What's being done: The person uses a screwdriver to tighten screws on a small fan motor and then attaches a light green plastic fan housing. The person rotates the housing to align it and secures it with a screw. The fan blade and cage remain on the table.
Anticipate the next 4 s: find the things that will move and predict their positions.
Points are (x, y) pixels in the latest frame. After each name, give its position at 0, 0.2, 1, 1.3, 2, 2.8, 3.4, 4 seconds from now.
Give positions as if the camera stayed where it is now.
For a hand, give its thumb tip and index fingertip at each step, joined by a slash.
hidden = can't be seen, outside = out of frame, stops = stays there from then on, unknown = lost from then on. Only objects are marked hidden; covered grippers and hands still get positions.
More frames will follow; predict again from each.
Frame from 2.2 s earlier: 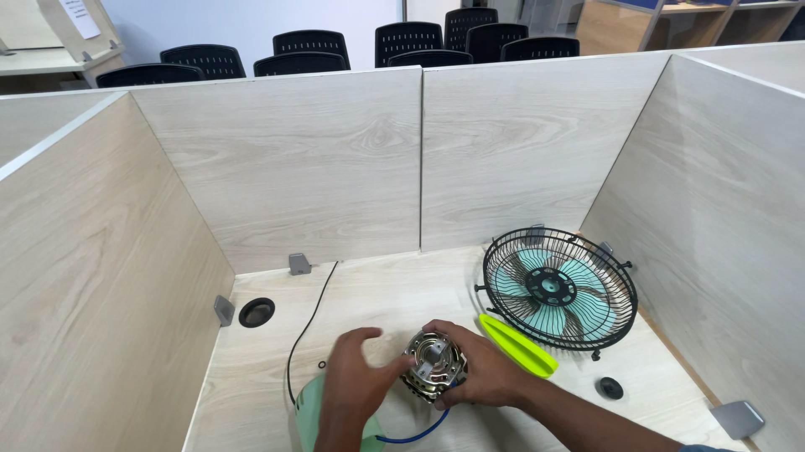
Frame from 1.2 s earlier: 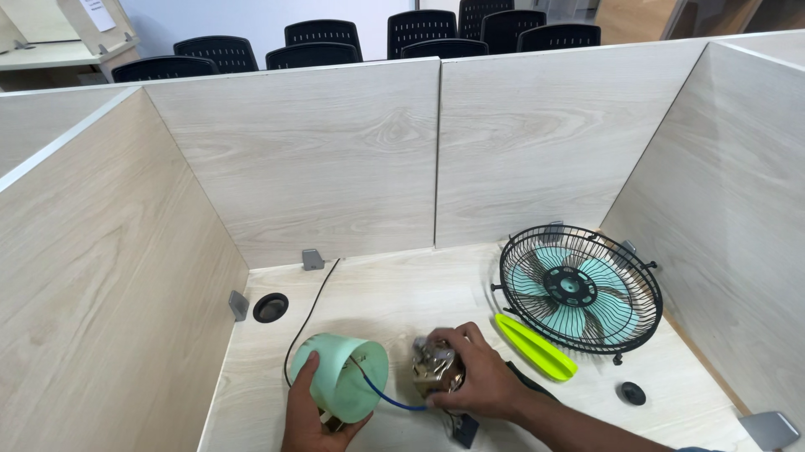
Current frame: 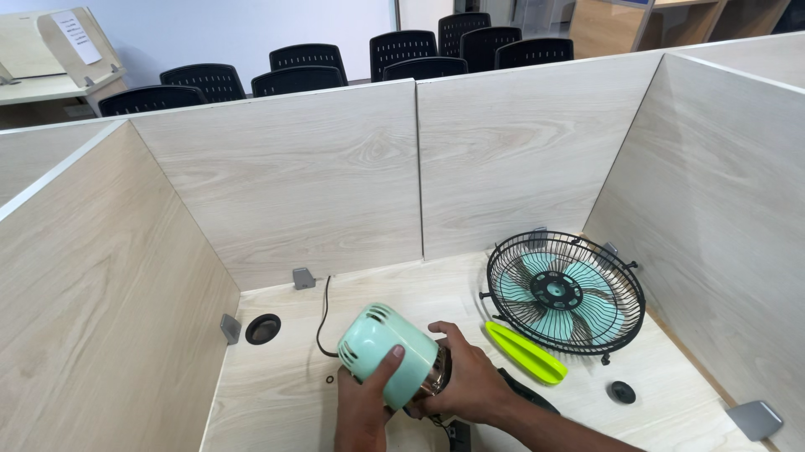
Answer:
metal fan motor: (435, 374) (454, 381) hidden hidden hidden hidden hidden hidden
light green plastic motor housing: (387, 355) (408, 360) (450, 377) (451, 390) (458, 386) (470, 383) (478, 375) (477, 353)
left hand: (400, 348)/(374, 351) (433, 367)/(377, 350) (479, 426)/(421, 353) (480, 436)/(420, 360) (468, 394)/(444, 359) (484, 395)/(453, 354) (488, 418)/(440, 354) (487, 414)/(461, 353)
right hand: (414, 417)/(430, 331) (426, 419)/(440, 342) (468, 451)/(459, 353) outside/(460, 361) (461, 445)/(464, 360) (470, 442)/(475, 370) (478, 424)/(488, 340) (479, 388)/(489, 336)

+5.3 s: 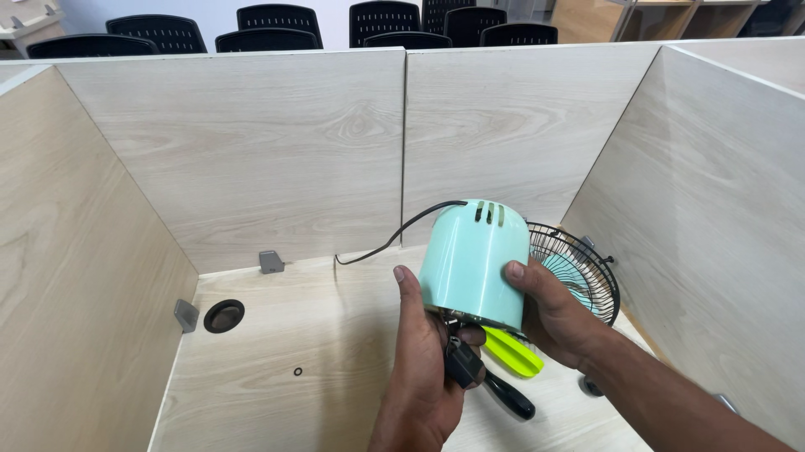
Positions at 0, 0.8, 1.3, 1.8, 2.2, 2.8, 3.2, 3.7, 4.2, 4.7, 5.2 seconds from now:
light green plastic motor housing: (475, 262) (475, 262) (490, 287) (508, 289) (510, 288) (484, 303) (484, 310) (485, 313) (485, 321) (480, 331) (471, 344)
left hand: (391, 272)/(472, 300) (385, 273)/(471, 307) (380, 277)/(451, 278) (369, 275)/(458, 283) (359, 273)/(454, 288) (347, 288)/(449, 288) (349, 294)/(449, 287) (363, 300)/(448, 297) (378, 299)/(440, 302) (401, 301)/(442, 314) (395, 300)/(439, 316)
right hand: (512, 268)/(495, 254) (519, 275)/(494, 244) (513, 353)/(521, 214) (518, 389)/(560, 205) (527, 380)/(560, 203) (495, 396)/(526, 227) (500, 398)/(524, 229) (503, 403)/(525, 234) (496, 409)/(521, 244) (489, 407)/(510, 261) (481, 420)/(501, 276)

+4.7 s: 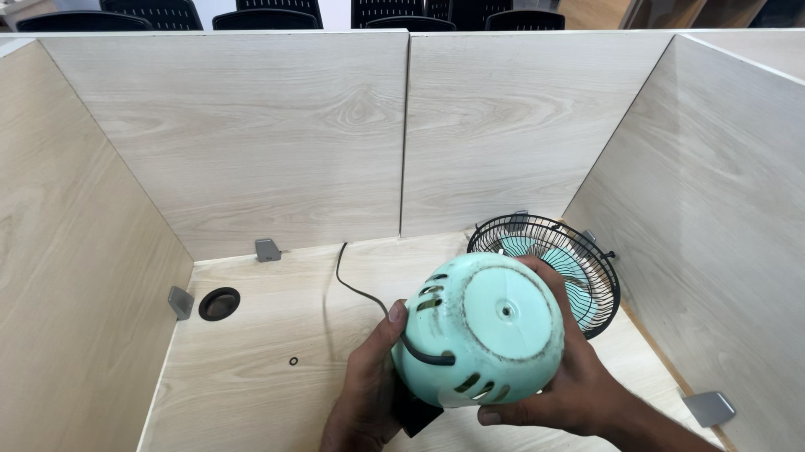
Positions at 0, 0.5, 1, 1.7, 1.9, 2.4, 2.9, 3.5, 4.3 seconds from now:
light green plastic motor housing: (481, 330) (470, 344) (467, 338) (464, 341) (462, 343) (437, 381) (434, 382) (438, 391) (440, 391)
left hand: (399, 298)/(441, 310) (392, 297)/(438, 313) (429, 323)/(404, 321) (451, 318)/(414, 324) (446, 315)/(402, 318) (418, 351)/(396, 354) (417, 364)/(399, 374) (425, 375)/(400, 381) (430, 372)/(398, 378)
right hand: (488, 411)/(513, 258) (480, 423)/(503, 273) (478, 408)/(495, 267) (472, 412)/(489, 276) (469, 413)/(485, 277) (457, 360)/(453, 333) (455, 372)/(435, 356) (459, 378)/(444, 358) (463, 385)/(445, 362)

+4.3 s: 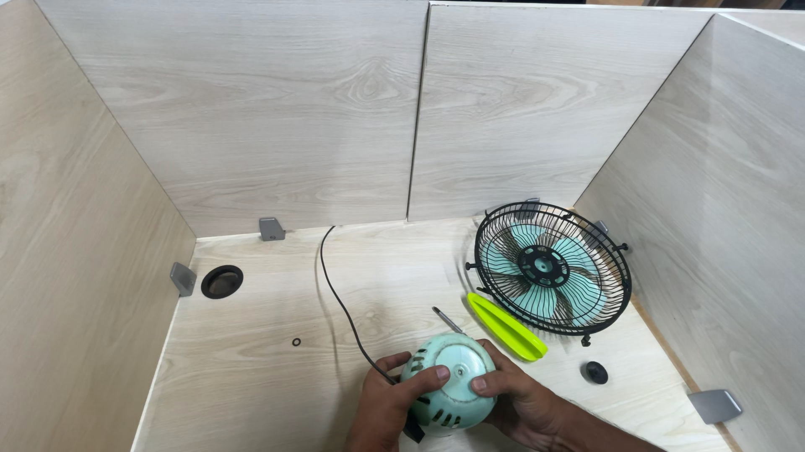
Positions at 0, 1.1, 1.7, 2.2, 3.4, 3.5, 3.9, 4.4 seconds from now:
light green plastic motor housing: (450, 382) (452, 388) (452, 392) (452, 395) stops
left hand: (442, 363)/(407, 365) (443, 377)/(409, 363) (440, 384)/(410, 367) (442, 382)/(411, 366) (451, 372)/(414, 368) stops
right hand: (476, 379)/(456, 353) (481, 386)/(455, 357) (479, 391)/(458, 365) (480, 394)/(456, 364) (480, 389)/(462, 368) stops

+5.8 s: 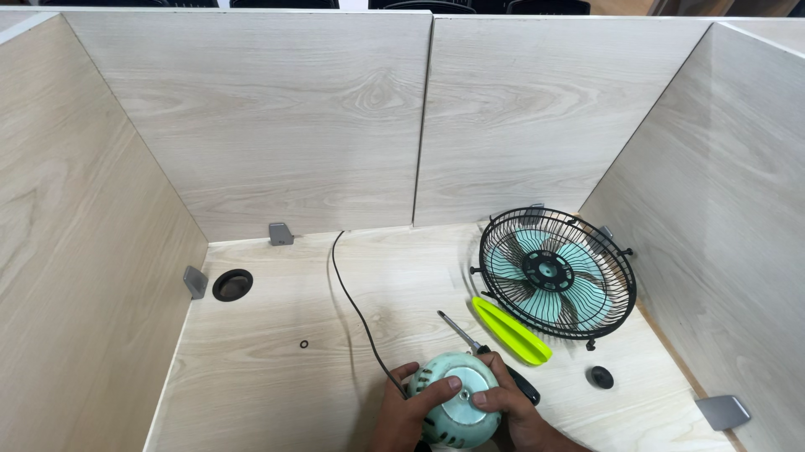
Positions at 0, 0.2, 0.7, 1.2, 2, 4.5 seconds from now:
left hand: (451, 376)/(417, 372) (455, 375)/(419, 373) (457, 367)/(422, 372) (458, 367)/(418, 373) (459, 370)/(420, 372) (238, 437)/(231, 437)

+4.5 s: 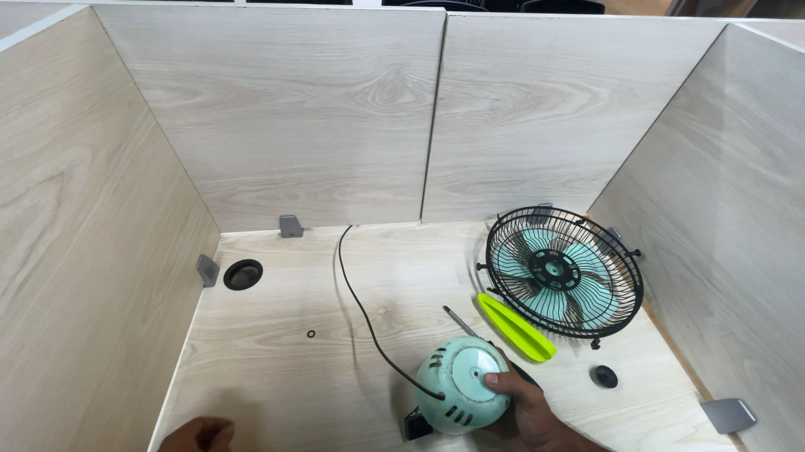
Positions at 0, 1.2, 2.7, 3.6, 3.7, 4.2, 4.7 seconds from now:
light green plastic motor housing: (462, 384) (482, 388) (479, 386) (465, 383) (465, 385) (468, 383) (463, 376)
left hand: (249, 419)/(241, 420) (472, 373)/(490, 370) (472, 373)/(474, 369) (448, 352)/(418, 374) (452, 352)/(421, 371) (459, 356)/(426, 360) (455, 348)/(427, 361)

